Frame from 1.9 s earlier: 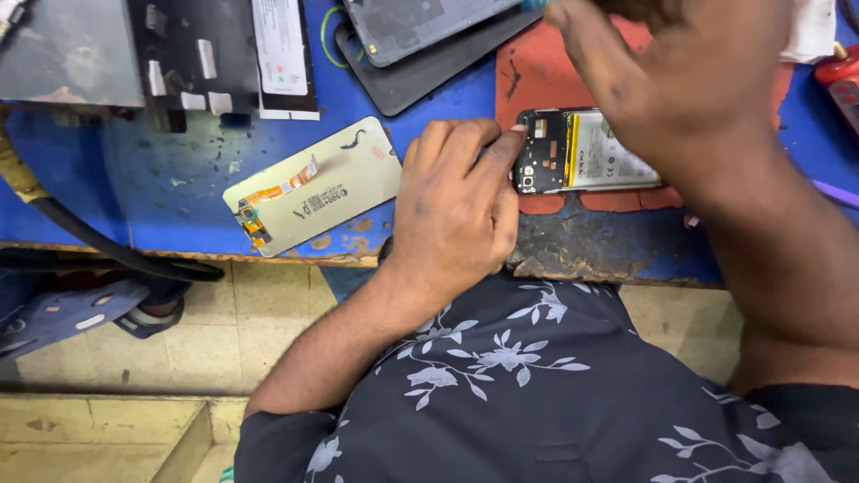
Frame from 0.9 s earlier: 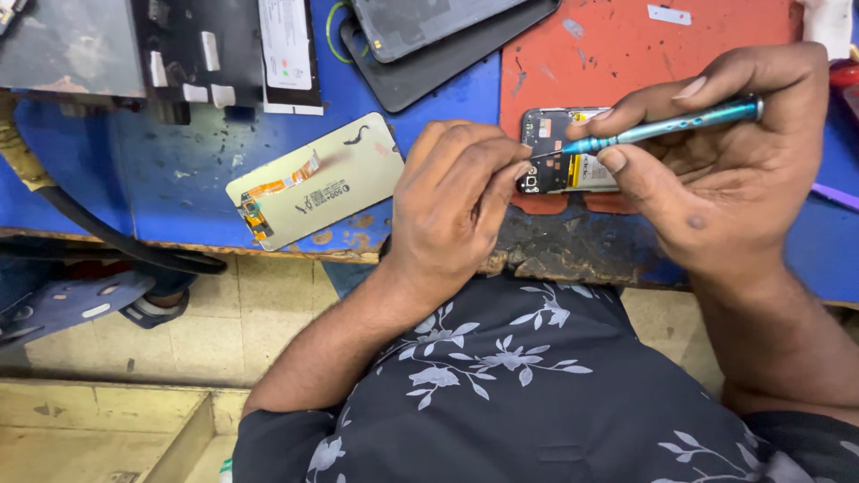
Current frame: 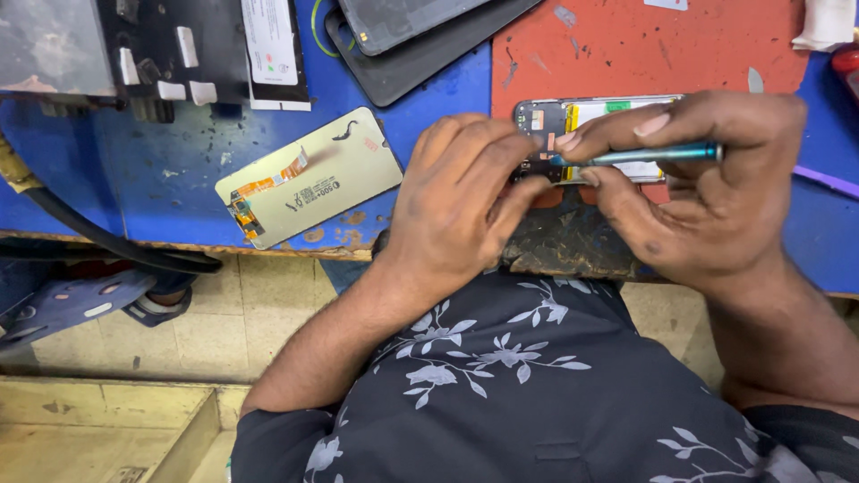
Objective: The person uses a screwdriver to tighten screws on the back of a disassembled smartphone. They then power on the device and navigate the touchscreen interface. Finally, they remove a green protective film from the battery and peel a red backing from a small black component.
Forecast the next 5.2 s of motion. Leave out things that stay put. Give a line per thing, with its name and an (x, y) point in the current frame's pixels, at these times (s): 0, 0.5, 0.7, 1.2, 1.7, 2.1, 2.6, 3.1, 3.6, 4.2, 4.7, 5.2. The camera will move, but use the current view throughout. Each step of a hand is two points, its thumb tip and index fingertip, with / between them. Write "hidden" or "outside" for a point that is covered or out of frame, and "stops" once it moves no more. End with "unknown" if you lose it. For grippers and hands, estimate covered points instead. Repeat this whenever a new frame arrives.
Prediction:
smartphone with exposed battery: (591, 138) (600, 139) (599, 139) (598, 137) (608, 134) (603, 139) (609, 137) (608, 143) (584, 168) (553, 162) (585, 206) (585, 213)
teal precision screwdriver: (638, 156) (647, 147) (641, 146) (594, 142) (598, 142) (603, 142) (606, 140) (755, 55) (779, 74) stops
left hand: (539, 182)/(531, 136) (545, 197)/(537, 84) (545, 196)/(538, 79) (537, 202)/(541, 77) (541, 196)/(541, 72) (542, 195)/(545, 75) (547, 196)/(548, 83) (545, 215)/(559, 95) (540, 222)/(557, 142) (551, 167)/(525, 113) (559, 197)/(536, 165) (567, 210)/(546, 172)
right hand: (598, 161)/(664, 119) (612, 139)/(659, 122) (610, 144)/(649, 127) (600, 161)/(636, 125) (589, 167)/(620, 145) (587, 167)/(600, 138) (617, 156)/(645, 119) (769, 103)/(767, 89) (591, 187)/(585, 155) (571, 194)/(579, 168) (614, 204)/(604, 199) (612, 220)/(618, 222)

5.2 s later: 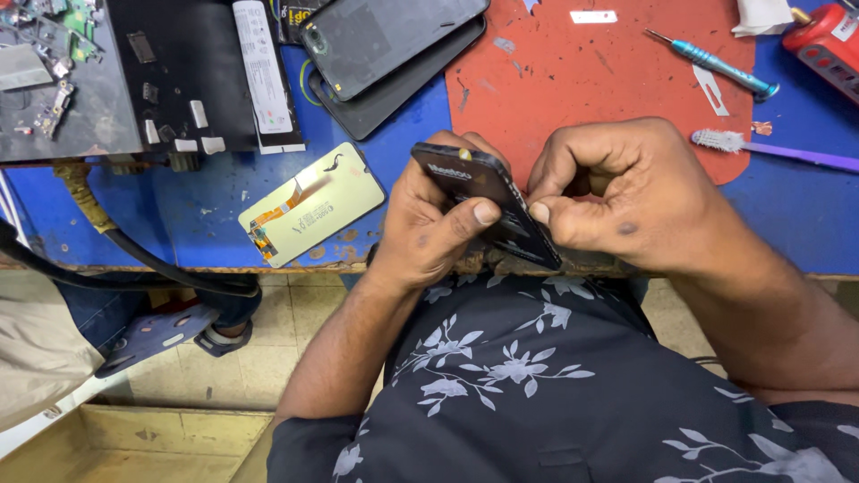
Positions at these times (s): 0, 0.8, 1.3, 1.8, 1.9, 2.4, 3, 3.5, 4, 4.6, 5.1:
smartphone with exposed battery: (489, 204) (494, 202) (487, 169) (496, 145) (497, 125) outside outside outside outside outside outside
left hand: (493, 206)/(479, 177) (498, 201)/(491, 153) (492, 162)/(482, 131) (393, 136)/(507, 104) (393, 122)/(527, 81) outside outside outside outside outside outside
right hand: (546, 213)/(551, 214) (555, 209)/(561, 208) (540, 226)/(522, 186) (522, 218)/(510, 174) (525, 206)/(515, 159) (713, 32)/outside (730, 11)/outside (667, 39)/outside (620, 97)/outside (586, 120)/(590, 31) (605, 143)/(609, 72)

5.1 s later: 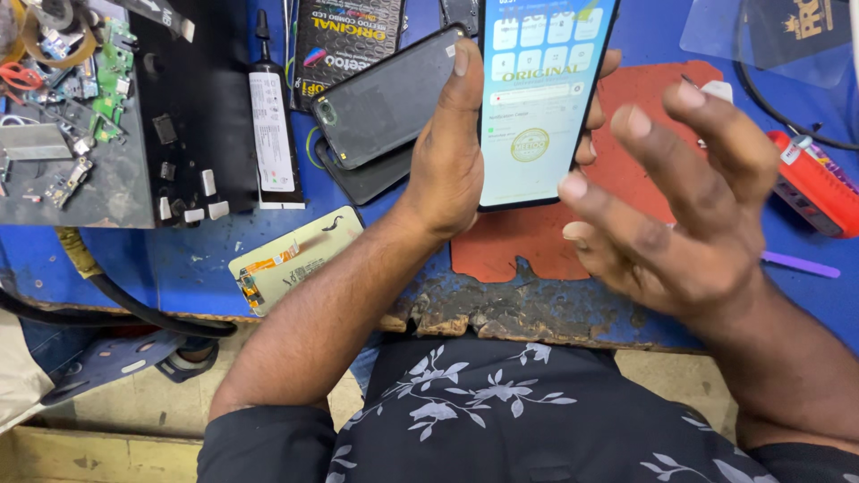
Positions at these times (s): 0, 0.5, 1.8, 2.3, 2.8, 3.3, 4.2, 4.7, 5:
smartphone with exposed battery: (541, 94) (551, 98) (541, 96) (539, 94) (551, 100) (573, 124) (564, 109) (547, 105) (543, 100)
left hand: (449, 50)/(579, 61) (465, 51)/(590, 77) (452, 48)/(583, 61) (451, 48)/(575, 47) (464, 47)/(585, 56) (509, 77)/(597, 122) (484, 75)/(578, 86) (465, 64)/(568, 69) (455, 54)/(577, 66)
right hand: (567, 230)/(567, 182) (581, 186)/(599, 104) (583, 192)/(579, 151) (571, 201)/(560, 158) (566, 197)/(562, 146) (598, 162)/(652, 59) (575, 185)/(585, 120) (556, 213)/(541, 175) (571, 193)/(576, 141)

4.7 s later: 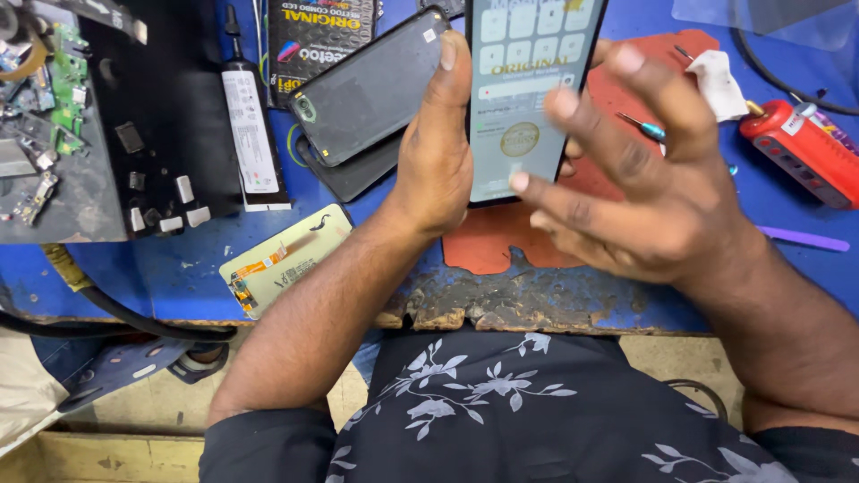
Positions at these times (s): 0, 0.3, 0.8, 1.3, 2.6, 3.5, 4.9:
smartphone with exposed battery: (529, 91) (524, 86) (528, 93) (524, 99) (502, 94) stops
left hand: (438, 51)/(550, 51) (425, 42)/(560, 47) (433, 52)/(556, 61) (431, 44)/(552, 39) (408, 40)/(526, 31) (408, 38)/(529, 35) (408, 34)/(537, 50)
right hand: (543, 206)/(525, 167) (557, 186)/(560, 130) (549, 205)/(554, 133) (540, 221)/(523, 197) (538, 219)/(514, 201) (522, 227)/(499, 197) (537, 188)/(514, 160)

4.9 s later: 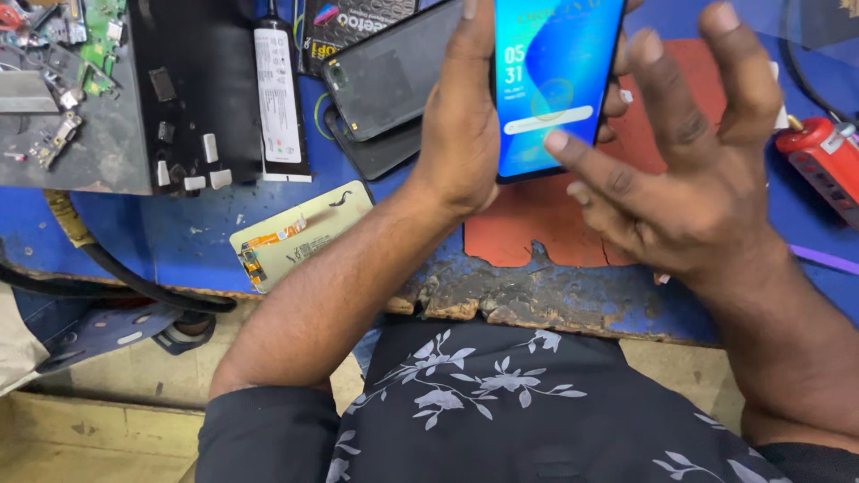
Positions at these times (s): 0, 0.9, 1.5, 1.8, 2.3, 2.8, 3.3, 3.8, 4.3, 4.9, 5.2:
smartphone with exposed battery: (554, 70) (515, 57) (569, 78) (585, 88) (602, 99) (547, 97) (611, 99) (531, 195) (539, 200) stops
left hand: outside/(599, 29) outside/(564, 23) (493, 23)/(617, 65) (512, 48)/(622, 84) (536, 66)/(597, 55) (442, 36)/(593, 55) (403, 81)/(431, 88) (356, 479)/outside (415, 448)/(462, 450) (457, 233)/(469, 201) (454, 231)/(468, 196)
right hand: (572, 179)/(554, 148) (611, 167)/(575, 141) (650, 123)/(653, 53) (684, 100)/(691, 14) (600, 158)/(582, 92) (602, 174)/(632, 110) (631, 145)/(644, 119) (567, 210)/(560, 192) (579, 242)/(566, 203) (613, 106)/(615, 104) (641, 118)/(657, 119)

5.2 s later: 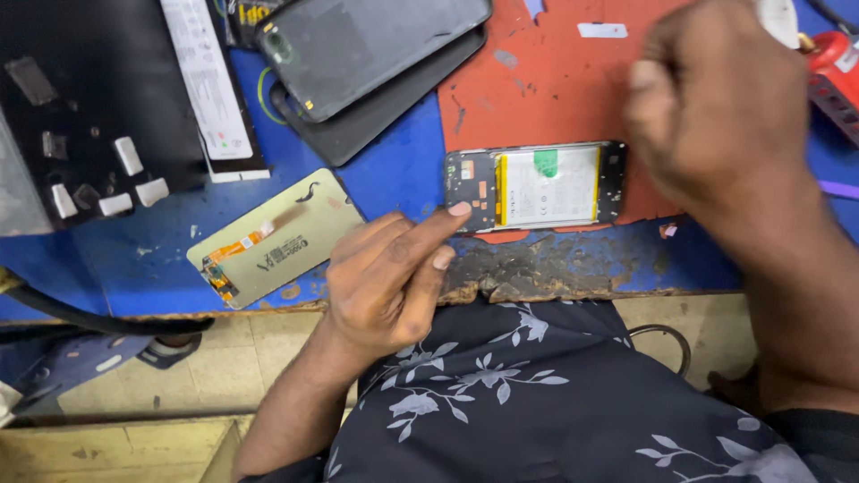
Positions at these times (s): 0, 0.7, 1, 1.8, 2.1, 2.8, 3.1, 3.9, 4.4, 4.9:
smartphone with exposed battery: (534, 186) (534, 186) (534, 186) (529, 200) (517, 186) (496, 194) stops
left hand: (439, 242)/(453, 208) (434, 237)/(443, 201) (437, 218)/(434, 202) (490, 252)/(473, 192) (488, 240)/(466, 183) (487, 247)/(466, 187) stops
right hand: (646, 77)/(666, 78) (659, 144)/(672, 142) (621, 130)/(644, 138) (568, 196)/(586, 191) (541, 213)/(557, 209) (513, 207)/(511, 189) (507, 209)/(518, 192) (501, 207)/(507, 202) (514, 197)/(522, 196) (504, 211)/(507, 202)

